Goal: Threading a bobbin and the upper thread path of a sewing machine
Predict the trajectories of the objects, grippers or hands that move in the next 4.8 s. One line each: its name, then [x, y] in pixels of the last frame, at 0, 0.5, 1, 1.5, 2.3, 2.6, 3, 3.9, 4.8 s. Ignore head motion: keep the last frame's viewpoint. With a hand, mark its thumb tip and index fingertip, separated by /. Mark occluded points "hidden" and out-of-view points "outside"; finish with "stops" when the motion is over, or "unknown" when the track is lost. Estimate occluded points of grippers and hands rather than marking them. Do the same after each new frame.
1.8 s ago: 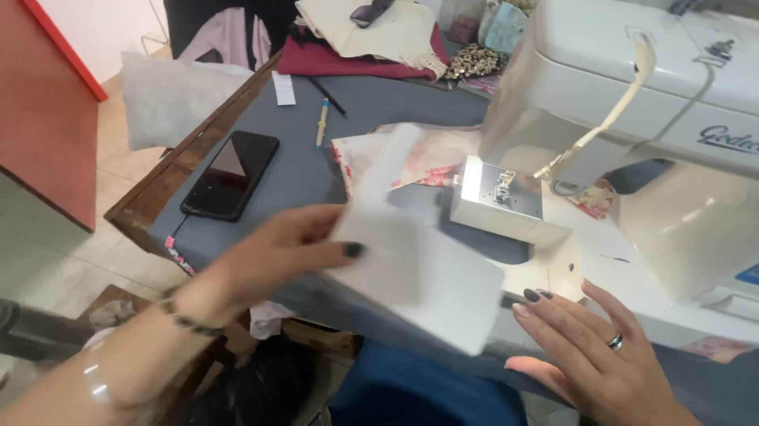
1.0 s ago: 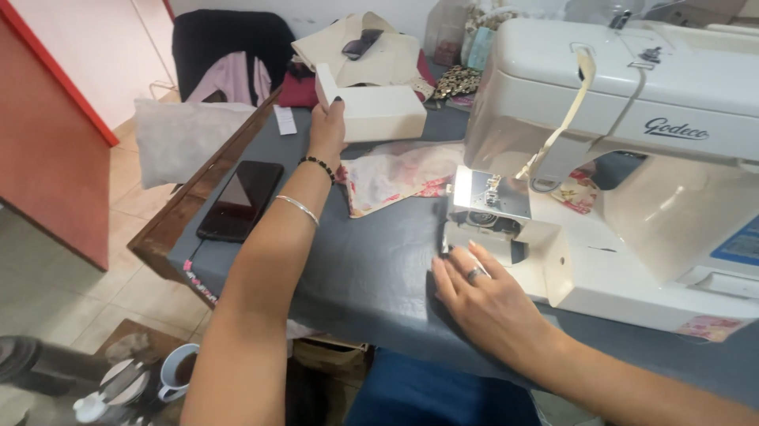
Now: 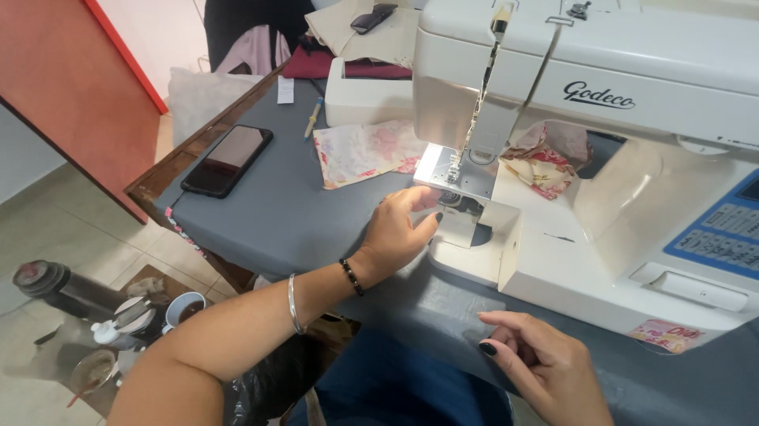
metal bobbin case: hidden hidden hidden [418, 205] [340, 203] stops
small metal bobbin: hidden hidden hidden [444, 215] hidden hidden hidden [411, 292] [406, 397]
left hand: [430, 216]/[438, 197] [429, 212]/[435, 198] [443, 204]/[440, 208] [408, 199]/[388, 211] [429, 230]/[440, 240] [442, 227]/[443, 234] [441, 233]/[444, 242] [406, 298]/[427, 286] [403, 406]/[420, 395]
right hand: [491, 345]/[480, 320] [490, 349]/[478, 323] [491, 349]/[479, 325] [494, 350]/[483, 323] [502, 318]/[493, 311] [471, 186]/[486, 175] [457, 160]/[496, 166] [475, 284]/[466, 285] outside

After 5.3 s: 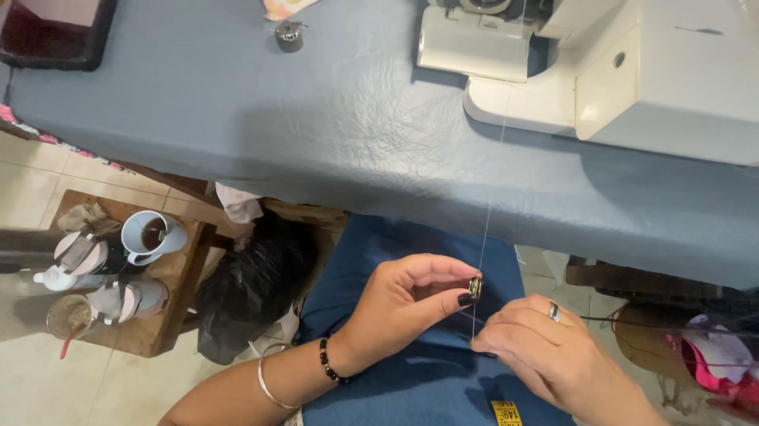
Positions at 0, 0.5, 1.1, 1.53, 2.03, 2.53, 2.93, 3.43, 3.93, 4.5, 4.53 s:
small metal bobbin: [474, 289] [486, 287] [504, 280] [513, 262] outside hidden hidden hidden hidden hidden hidden
white sewing thread: [484, 243] [496, 214] [507, 195] [500, 182] [601, 119] hidden hidden hidden hidden hidden hidden
left hand: [466, 298]/[475, 276] [473, 297]/[481, 275] [486, 292]/[481, 260] [499, 275]/[475, 256] [621, 339]/[655, 270] [670, 359]/[586, 343] unknown
right hand: [496, 347]/[478, 341] [503, 274]/[497, 270] [531, 250]/[519, 248] [532, 296]/[519, 291] [613, 327]/[628, 316] unknown

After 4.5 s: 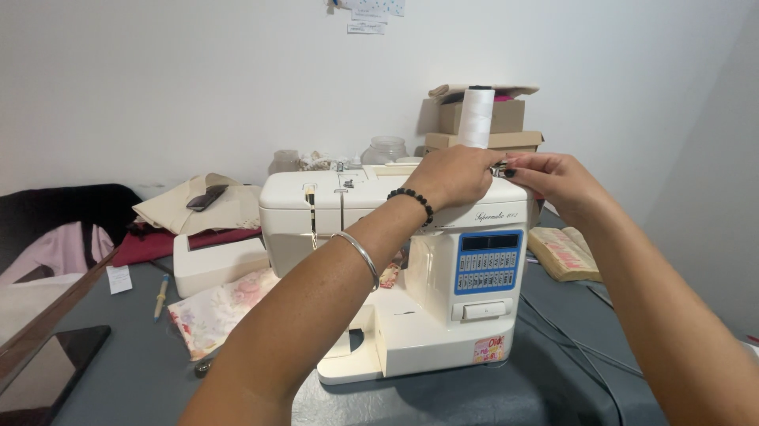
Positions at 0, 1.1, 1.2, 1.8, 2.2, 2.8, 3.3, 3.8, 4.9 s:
left hand: [486, 172]/[504, 161] [485, 166]/[494, 169] [485, 167]/[494, 170] [484, 167]/[490, 172] [482, 171]/[483, 177] [481, 171]/[486, 175] [485, 169]/[497, 171] [483, 167]/[498, 164] [477, 166]/[482, 172]
right hand: [509, 176]/[505, 171] [499, 172]/[504, 168] [500, 172]/[505, 168] [517, 174]/[501, 157] [511, 173]/[507, 167] [497, 171]/[492, 160] [491, 171]/[493, 170] [490, 162]/[489, 165] [502, 173]/[500, 168]

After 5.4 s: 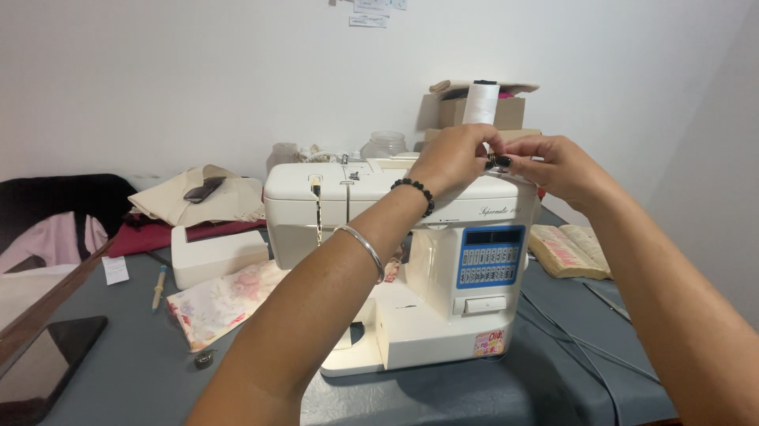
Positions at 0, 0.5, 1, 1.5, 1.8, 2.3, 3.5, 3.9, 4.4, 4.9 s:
small metal bobbin: [497, 159] [519, 144] [514, 149] [536, 137] [558, 143] [518, 172] outside outside outside outside
white sewing thread: hidden [501, 147] [494, 145] [505, 124] hidden hidden hidden hidden hidden [365, 400]
left hand: [486, 162]/[503, 153] [484, 149]/[492, 152] [466, 141]/[470, 156] [459, 113]/[464, 123] [509, 176]/[510, 188] [496, 301]/[474, 315] outside outside outside outside
right hand: [503, 167]/[497, 158] [516, 147]/[519, 132] [518, 156]/[515, 139] [537, 140]/[533, 130] [563, 142]/[561, 133] [526, 172]/[511, 160] outside outside [336, 387]/[289, 393] outside

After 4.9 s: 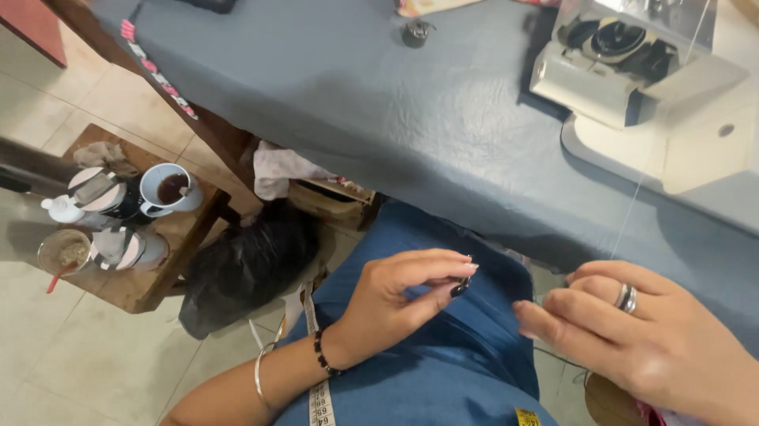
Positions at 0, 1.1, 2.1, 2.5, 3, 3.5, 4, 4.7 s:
small metal bobbin: [465, 279] [520, 329] [552, 254] [546, 252] [556, 302] [551, 276] [549, 265] [563, 292]
white sewing thread: [625, 225] [681, 236] [641, 249] [644, 251] [696, 228] [651, 230] [640, 233] [645, 229]
left hand: [459, 290]/[472, 272] [507, 337]/[512, 313] [534, 262]/[532, 246] [534, 264]/[533, 244] [536, 306]/[561, 290] [532, 281]/[538, 257] [537, 276]/[507, 262] [544, 304]/[550, 282]
right hand: [547, 338]/[530, 311] [606, 274]/[562, 267] [531, 333]/[509, 326] [534, 344]/[533, 340] [626, 258]/[620, 255] [533, 318]/[546, 269] [545, 304]/[546, 291] [590, 275]/[591, 268]

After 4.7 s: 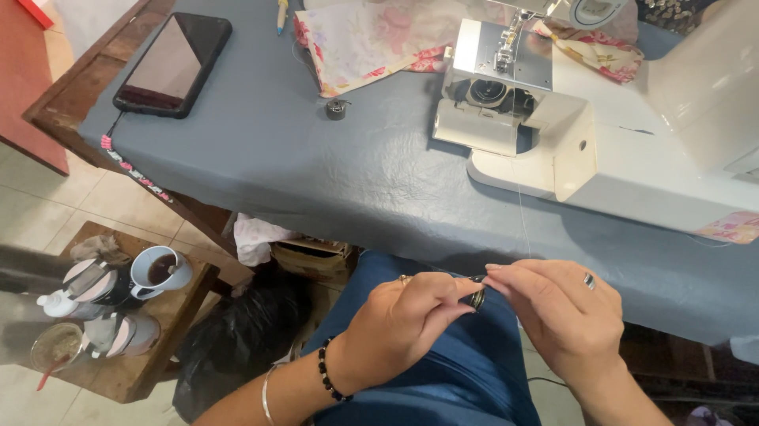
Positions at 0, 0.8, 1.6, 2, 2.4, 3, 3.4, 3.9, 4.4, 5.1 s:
small metal bobbin: [477, 297] [476, 284] [472, 273] [483, 292] [474, 262] [486, 292] [516, 306] outside hidden outside
white sewing thread: [525, 231] [522, 231] [504, 230] [509, 223] [501, 214] [494, 227] [513, 232] hidden hidden hidden
left hand: [467, 311]/[462, 289] [461, 287]/[476, 275] [462, 283]/[439, 272] [473, 308]/[441, 296] [464, 273]/[430, 268] [471, 302]/[439, 284] [507, 314]/[468, 289] [620, 377]/[643, 381] unknown
right hand: [494, 277]/[493, 271] [494, 300]/[489, 295] [487, 300]/[481, 299] [495, 271]/[492, 272] [482, 286]/[476, 275] [512, 283]/[502, 270] [523, 306]/[520, 289] [567, 345]/[550, 328] unknown

